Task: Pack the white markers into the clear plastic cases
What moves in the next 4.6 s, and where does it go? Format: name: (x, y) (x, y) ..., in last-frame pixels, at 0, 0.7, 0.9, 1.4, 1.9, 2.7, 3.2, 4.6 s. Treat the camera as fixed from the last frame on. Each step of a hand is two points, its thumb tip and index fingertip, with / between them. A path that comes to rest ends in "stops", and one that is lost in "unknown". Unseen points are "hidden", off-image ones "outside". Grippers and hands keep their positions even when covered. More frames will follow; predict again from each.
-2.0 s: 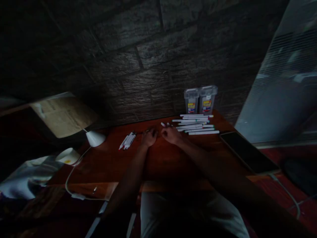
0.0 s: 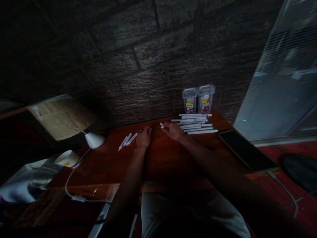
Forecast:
white marker: (145, 139) (155, 132) (155, 131) (157, 131) (160, 134) (156, 125) (156, 126) (157, 128)
left hand: (150, 130)/(150, 129) (157, 131)/(158, 128) (156, 131)/(156, 129) (158, 132)/(158, 130) (156, 133)/(162, 125) (144, 122)/(156, 125) (154, 132)/(154, 130) (157, 132)/(160, 131)
right hand: (162, 129)/(162, 128) (165, 128)/(161, 127) (165, 127)/(161, 126) (163, 130)/(159, 130) (158, 135)/(155, 132) (156, 129)/(156, 130) (157, 127)/(156, 132) (160, 131)/(158, 130)

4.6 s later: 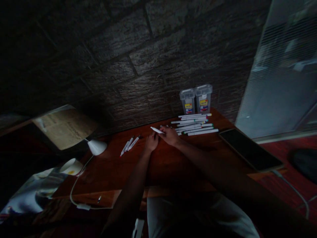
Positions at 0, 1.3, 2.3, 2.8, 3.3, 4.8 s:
white marker: (158, 131) (187, 116) hidden hidden hidden hidden
white marker: (133, 143) (133, 143) (131, 145) (152, 135) (155, 132) (160, 134)
left hand: (158, 134)/(161, 133) (159, 136)/(158, 133) (150, 136)/(143, 136) (151, 137)/(152, 133) (157, 132)/(158, 129) (163, 134)/(164, 131)
right hand: (160, 133)/(159, 132) (185, 121)/(184, 119) (172, 138)/(169, 136) (167, 132)/(165, 134) (167, 121)/(166, 122) (160, 128)/(164, 134)

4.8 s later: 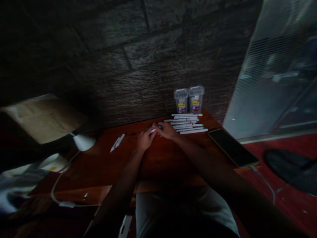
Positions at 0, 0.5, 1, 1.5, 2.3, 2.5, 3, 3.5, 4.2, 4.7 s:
white marker: (153, 132) (152, 131) (143, 129) (145, 129) (138, 136) (138, 135) (139, 134) (131, 135) (140, 132) (141, 134)
white marker cap: (159, 127) hidden hidden hidden hidden hidden (156, 134) (150, 133) (150, 134) hidden
left hand: (155, 132)/(156, 129) (156, 132)/(156, 129) (140, 120)/(145, 122) (140, 121)/(148, 122) (126, 125)/(135, 128) (126, 125)/(134, 128) (125, 125)/(135, 127) (112, 132)/(124, 133) (128, 125)/(130, 125) (133, 125)/(134, 126)
right hand: (153, 126)/(156, 132) (153, 126)/(157, 134) (149, 128)/(151, 135) (145, 139)/(149, 142) (156, 125)/(156, 126) (158, 126)/(158, 125) (156, 131)/(156, 131) (152, 135)/(149, 132) (150, 135)/(148, 135) (147, 137)/(147, 139)

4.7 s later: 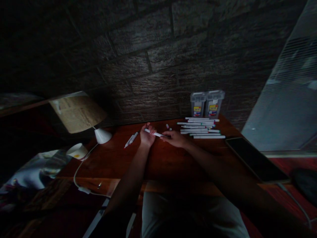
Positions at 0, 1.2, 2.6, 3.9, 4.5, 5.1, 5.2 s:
white marker: (155, 134) (161, 133) hidden hidden hidden hidden hidden
white marker: (133, 138) (133, 138) (133, 138) (164, 128) (166, 129) (152, 124) (151, 128)
white marker cap: hidden hidden (171, 135) (172, 124) (170, 126) (167, 130) (166, 131)
left hand: (147, 124)/(149, 125) (153, 123)/(159, 132) (153, 131)/(148, 129) (163, 130)/(165, 127) (167, 131)/(167, 126) (153, 124)/(153, 124) (153, 124)/(154, 128)
right hand: (160, 138)/(160, 139) (159, 134)/(165, 141) (178, 127)/(176, 127) (171, 122)/(174, 122) (167, 126)/(167, 127) (165, 130)/(165, 131) (165, 131)/(164, 133)

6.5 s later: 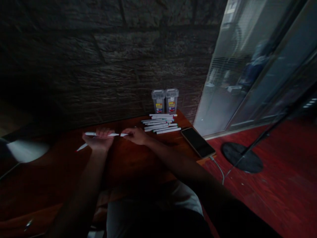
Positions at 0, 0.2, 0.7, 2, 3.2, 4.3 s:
white marker: (102, 134) (101, 135) (118, 132) (121, 142) (131, 141) (129, 134)
left hand: (81, 135)/(96, 136) (81, 136)/(96, 137) (104, 125)/(110, 126) (118, 126)/(123, 131) (133, 135)/(133, 142) (132, 134)/(133, 134)
right hand: (123, 137)/(120, 136) (123, 138)/(119, 135) (121, 138)/(120, 137) (119, 146)/(124, 145) (132, 117)/(133, 127) (135, 124)/(133, 128)

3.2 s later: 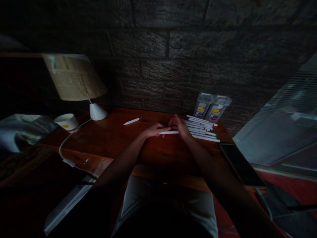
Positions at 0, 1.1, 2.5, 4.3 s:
white marker: (169, 133) (167, 126) (175, 132) hidden
left hand: (170, 128)/(166, 135) (169, 126)/(168, 128) (175, 135)/(171, 132) unknown
right hand: (175, 111)/(171, 121) (173, 119)/(169, 122) (182, 109)/(171, 120) (176, 125)/(169, 124)

